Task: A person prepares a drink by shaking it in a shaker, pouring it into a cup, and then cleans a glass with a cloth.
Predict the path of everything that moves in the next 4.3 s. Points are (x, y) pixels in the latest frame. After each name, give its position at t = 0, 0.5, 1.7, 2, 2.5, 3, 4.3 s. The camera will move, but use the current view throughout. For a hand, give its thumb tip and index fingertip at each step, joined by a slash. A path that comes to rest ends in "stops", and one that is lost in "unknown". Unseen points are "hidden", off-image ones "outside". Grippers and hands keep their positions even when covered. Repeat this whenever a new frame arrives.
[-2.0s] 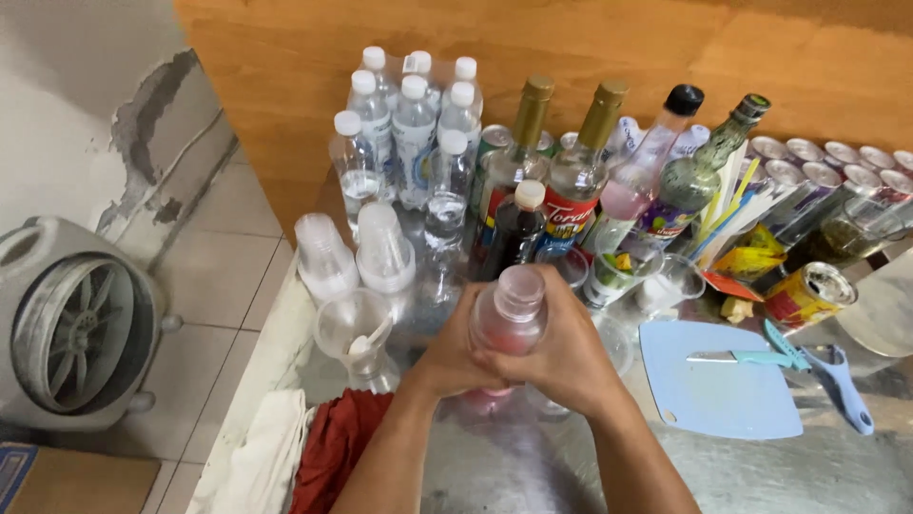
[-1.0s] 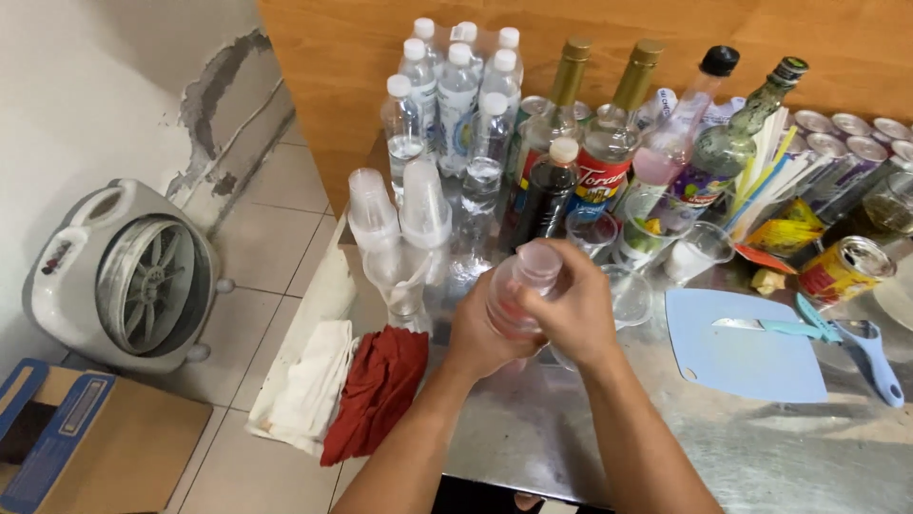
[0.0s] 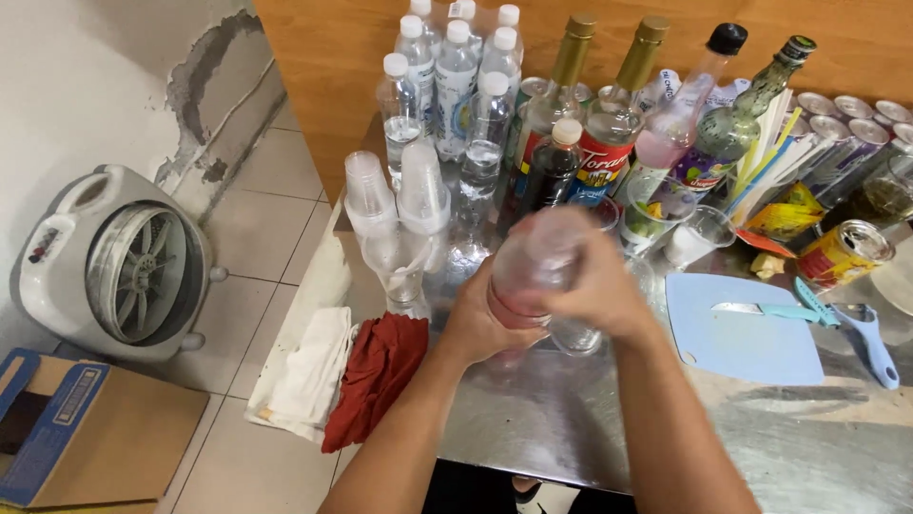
clear plastic shaker body: (518, 303) (525, 298) (576, 264) (578, 260) (586, 251) (589, 248) (591, 244)
clear domed shaker lid: (548, 248) (676, 230) (757, 285) (743, 291) (740, 294) stops
left hand: (546, 338)/(525, 264) (540, 347)/(510, 256) (573, 295)/(578, 225) (558, 289)/(599, 218) (565, 276)/(615, 209) (571, 270)/(621, 209) (571, 269)/(629, 210)
right hand: (511, 305)/(529, 225) (648, 248)/(678, 195) (823, 279)/(765, 271) (810, 281)/(755, 273) (806, 282)/(752, 273) (807, 284)/(751, 271) (799, 286)/(754, 268)

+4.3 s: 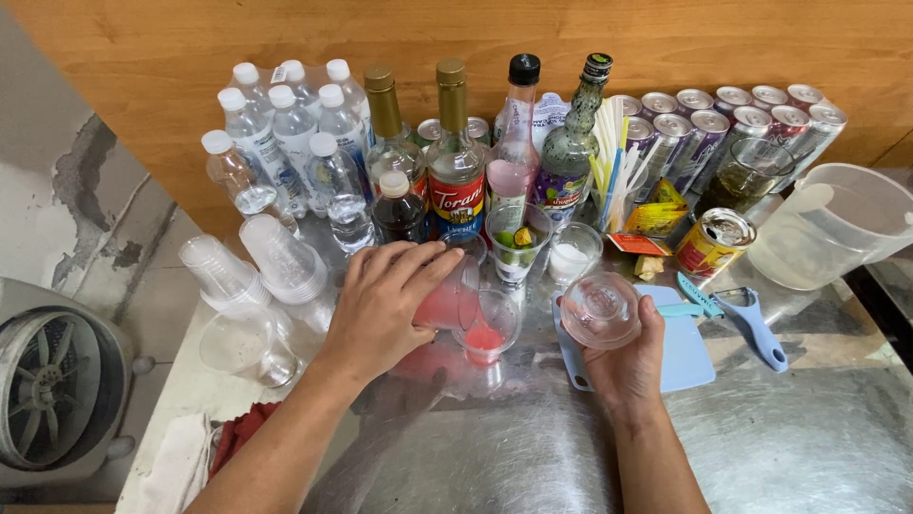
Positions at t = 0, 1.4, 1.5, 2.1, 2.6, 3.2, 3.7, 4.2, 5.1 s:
clear plastic shaker body: (435, 293) (436, 291) (436, 290) (437, 289) (438, 287) (438, 284) (440, 281) stops
left hand: (427, 319)/(459, 253) (426, 313)/(461, 252) (425, 311)/(462, 251) (422, 312)/(462, 250) (425, 312)/(465, 252) (425, 309)/(467, 250) (425, 309)/(469, 246) (426, 307)/(471, 246) (427, 301)/(477, 244)

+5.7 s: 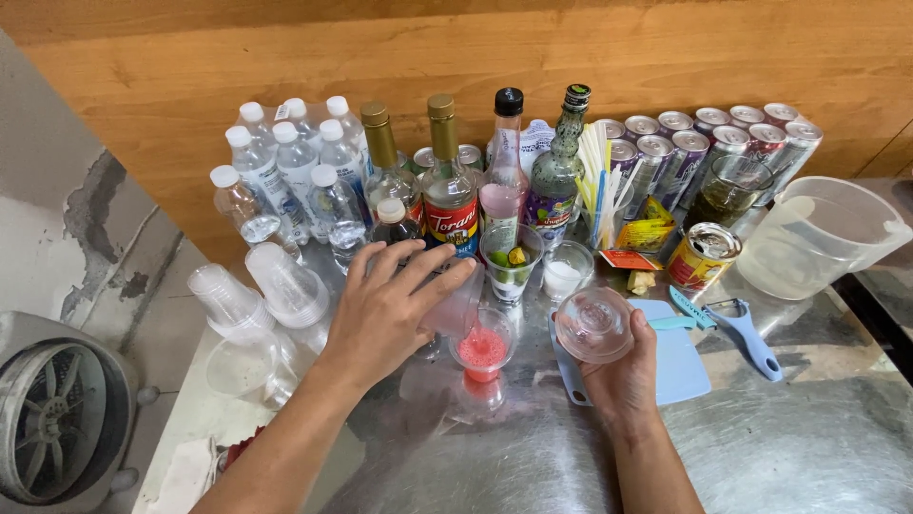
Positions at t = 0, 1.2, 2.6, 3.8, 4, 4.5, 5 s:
clear plastic shaker body: (439, 291) (438, 285) (453, 276) (407, 326) (389, 336) (357, 329) (354, 327)
clear domed shaker lid: (595, 326) (595, 325) (598, 325) (504, 305) (379, 294) (331, 290) (308, 288)
left hand: (425, 322)/(473, 263) (425, 313)/(481, 258) (443, 292)/(506, 273) (427, 352)/(382, 289) (410, 350)/(364, 290) (378, 330)/(328, 290) (385, 347)/(340, 295)
right hand: (643, 307)/(613, 292) (642, 307)/(614, 294) (643, 311)/(614, 295) (479, 358)/(545, 260) (376, 343)/(395, 251) (321, 329)/(332, 257) (308, 340)/(305, 258)

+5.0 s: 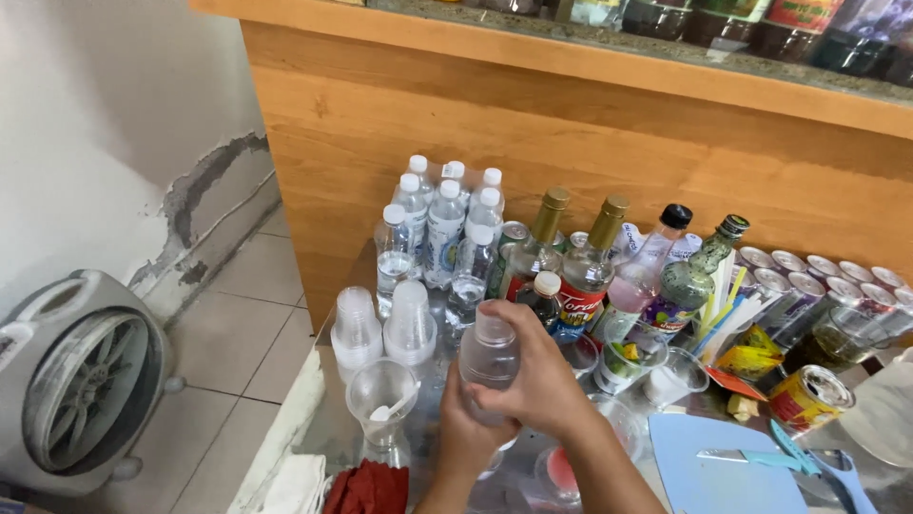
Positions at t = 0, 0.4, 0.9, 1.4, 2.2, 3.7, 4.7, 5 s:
clear plastic shaker body: (486, 385) (454, 376) (467, 379) stops
clear domed shaker lid: (491, 343) (472, 341) (483, 347) (478, 334) stops
clear plastic serving cup: (599, 440) (599, 440) (599, 440) (599, 440) (610, 432) (615, 429) (595, 446) (595, 445)
left hand: (520, 414)/(478, 351) (484, 386)/(442, 353) (501, 387)/(456, 340) (512, 377)/(443, 339) (529, 406)/(478, 389) (612, 488)/(575, 405) (610, 489)/(584, 418) (609, 487)/(585, 418)
right hand: (470, 391)/(482, 312) (435, 375)/(469, 314) (453, 387)/(482, 314) (504, 409)/(550, 341) (586, 457)/(614, 431) (621, 465)/(624, 404) (746, 314)/(753, 314) (783, 297)/(777, 305)

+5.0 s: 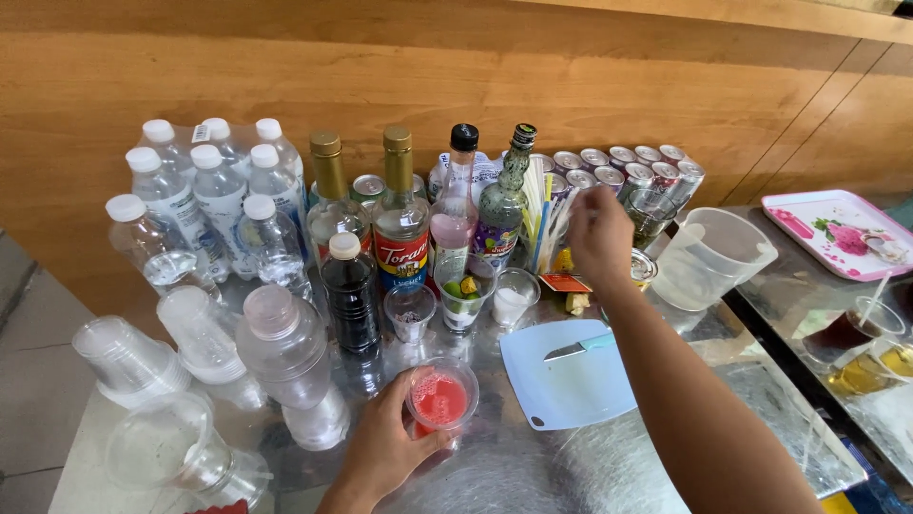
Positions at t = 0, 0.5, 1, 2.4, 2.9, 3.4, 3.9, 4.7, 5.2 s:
clear plastic serving cup: (441, 397) (442, 398) (437, 402) (437, 398) (433, 407) (433, 407) (434, 405) (402, 378) (456, 346)
translucent white drinking straw: hidden (691, 177) (461, 337) (514, 334) (376, 403) (456, 390) (537, 378) (400, 312) (463, 268)
left hand: (459, 434)/(430, 372) (459, 437)/(430, 371) (408, 398)/(402, 357) (427, 434)/(403, 357) (362, 422)/(388, 394) (377, 405)/(359, 361) (449, 446)/(417, 379) (408, 411)/(374, 350) (389, 390)/(385, 350)
right hand: (579, 198)/(577, 207) (746, 161)/(736, 161) (514, 306)/(506, 306) (562, 309)/(561, 299) (451, 425)/(458, 413) (533, 384)/(536, 386) (565, 365)/(571, 359) (406, 421)/(408, 349) (459, 382)/(461, 322)

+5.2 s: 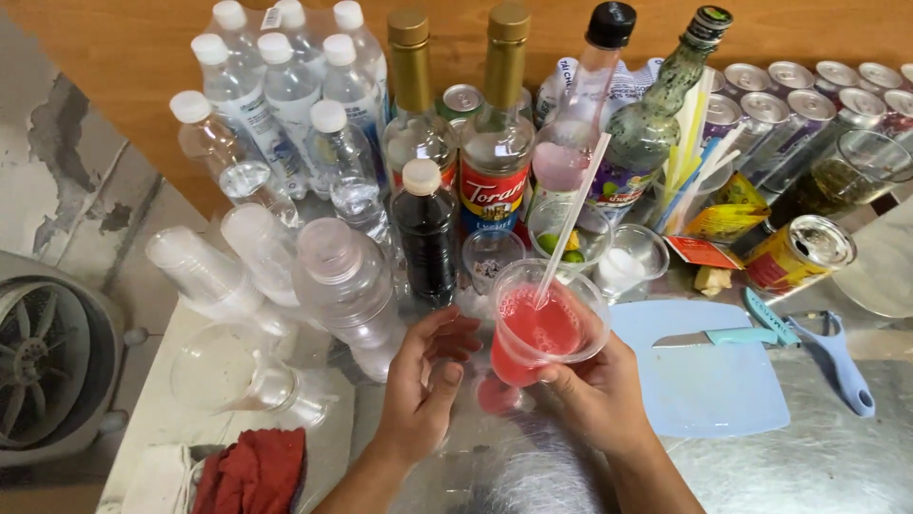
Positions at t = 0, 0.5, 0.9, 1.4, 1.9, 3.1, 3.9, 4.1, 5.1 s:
clear plastic serving cup: (546, 323) (515, 337) (526, 357) (504, 360) (518, 376) outside outside outside hidden
translucent white drinking straw: (572, 221) (547, 258) (607, 314) (610, 318) (659, 375) outside outside hidden hidden
left hand: (456, 365)/(458, 310) (495, 374)/(484, 333) (514, 405)/(490, 337) (497, 386)/(481, 338) (493, 386)/(483, 339) unknown
right hand: (545, 371)/(556, 290) (495, 382)/(520, 293) (500, 412)/(538, 313) (542, 388)/(531, 317) (503, 414)/(537, 321) outside outside outside (497, 410)/(486, 331)

